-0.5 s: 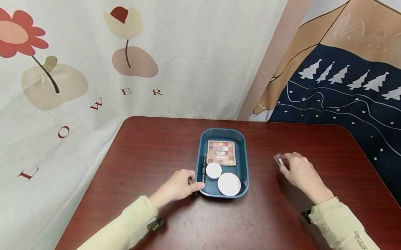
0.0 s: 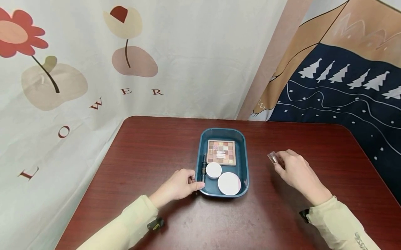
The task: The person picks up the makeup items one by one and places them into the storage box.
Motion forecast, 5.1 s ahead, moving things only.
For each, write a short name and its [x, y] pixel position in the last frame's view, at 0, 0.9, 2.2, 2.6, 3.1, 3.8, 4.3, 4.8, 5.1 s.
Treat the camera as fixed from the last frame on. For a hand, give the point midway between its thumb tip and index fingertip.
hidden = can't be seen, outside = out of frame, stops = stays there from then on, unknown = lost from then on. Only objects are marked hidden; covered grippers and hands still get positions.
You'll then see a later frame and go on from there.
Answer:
small clear lip gloss tube: [274, 159] [262, 157] [243, 151] [238, 152] [232, 153] [230, 157] [227, 160] [226, 165] [226, 166]
right hand: [272, 160] [260, 160] [240, 154] [234, 154] [228, 158] [225, 162] [223, 164] [221, 167] [221, 167]

